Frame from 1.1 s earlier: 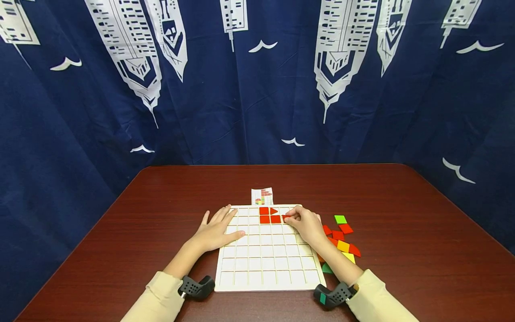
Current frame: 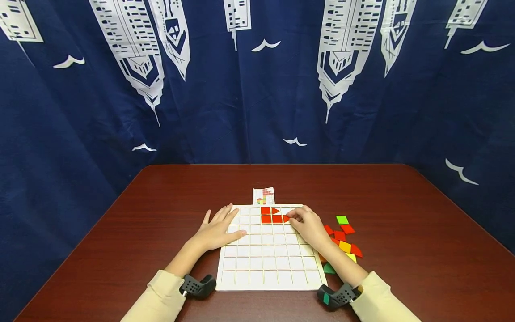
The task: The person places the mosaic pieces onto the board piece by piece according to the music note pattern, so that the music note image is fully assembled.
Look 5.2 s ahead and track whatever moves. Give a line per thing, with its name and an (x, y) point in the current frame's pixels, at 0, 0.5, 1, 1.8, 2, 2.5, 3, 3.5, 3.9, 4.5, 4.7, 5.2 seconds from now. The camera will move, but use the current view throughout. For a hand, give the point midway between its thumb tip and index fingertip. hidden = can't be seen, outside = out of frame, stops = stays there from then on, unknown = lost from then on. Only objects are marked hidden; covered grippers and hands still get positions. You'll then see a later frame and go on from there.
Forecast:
red square mosaic piece: (328, 230) (328, 230) (328, 230) (328, 230) (328, 230) (328, 228) (328, 227) (328, 228) (329, 228) (322, 223) (309, 219) (282, 217)
right hand: (294, 218) (312, 212) (328, 217) (330, 229) (330, 230) (331, 230) (331, 229) (331, 229) (331, 229) (324, 222) (314, 218) (287, 216)

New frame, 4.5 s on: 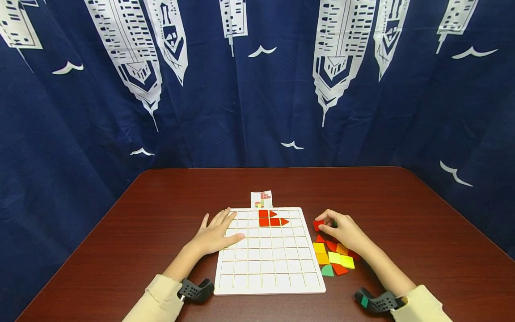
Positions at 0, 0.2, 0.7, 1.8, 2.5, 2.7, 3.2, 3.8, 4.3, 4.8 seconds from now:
red square mosaic piece: (319, 225) (307, 221) (280, 220) (266, 227) (264, 232) stops
right hand: (322, 224) (311, 220) (285, 218) (270, 226) (269, 231) (269, 231) (279, 228) (318, 223) (348, 222) (349, 230)

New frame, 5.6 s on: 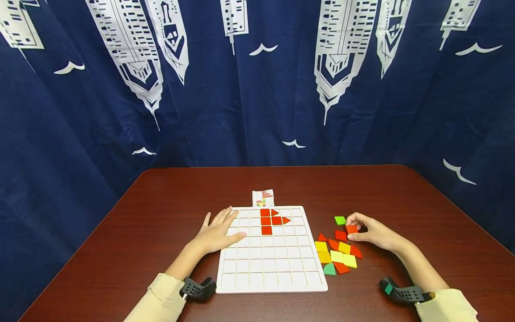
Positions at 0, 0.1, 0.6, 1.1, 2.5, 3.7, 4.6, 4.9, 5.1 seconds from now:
red square mosaic piece: (352, 229) (351, 228) (349, 226) (335, 223) (279, 225) (277, 230) stops
right hand: (353, 231) (353, 231) (351, 230) (337, 227) (285, 224) (283, 230) (292, 228) (310, 227) (323, 227)

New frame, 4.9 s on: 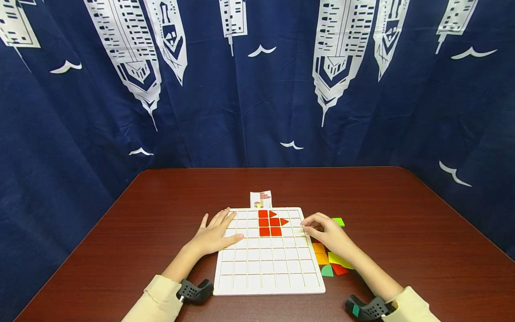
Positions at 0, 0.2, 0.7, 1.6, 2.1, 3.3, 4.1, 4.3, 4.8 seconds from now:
red square mosaic piece: (336, 238) (336, 238) (336, 238) (336, 237) (338, 237) (307, 221) (288, 229) stops
right hand: (308, 228) (321, 228) (339, 231) (341, 237) (342, 237) (311, 220) (293, 227) stops

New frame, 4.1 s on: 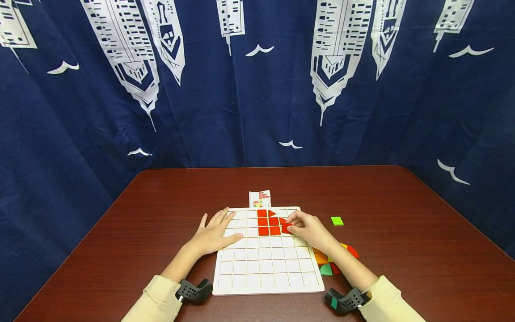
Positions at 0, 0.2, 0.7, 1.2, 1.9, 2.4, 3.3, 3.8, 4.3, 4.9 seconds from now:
right hand: (292, 227) (292, 227) (290, 230) (291, 230) (293, 228) (312, 224) (321, 231) stops

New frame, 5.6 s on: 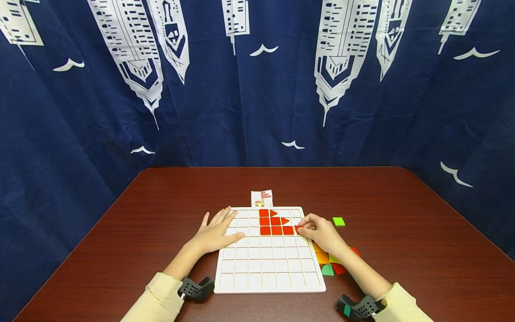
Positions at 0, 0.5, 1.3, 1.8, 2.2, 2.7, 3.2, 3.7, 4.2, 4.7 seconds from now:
yellow square mosaic piece: (319, 247) (319, 247) (319, 247) (319, 247) (319, 246) (319, 245) (319, 240) (315, 227) (300, 225) (284, 230)
right hand: (304, 229) (304, 230) (305, 231) (320, 243) (321, 248) (320, 246) (320, 246) (313, 232) (301, 225) (287, 231)

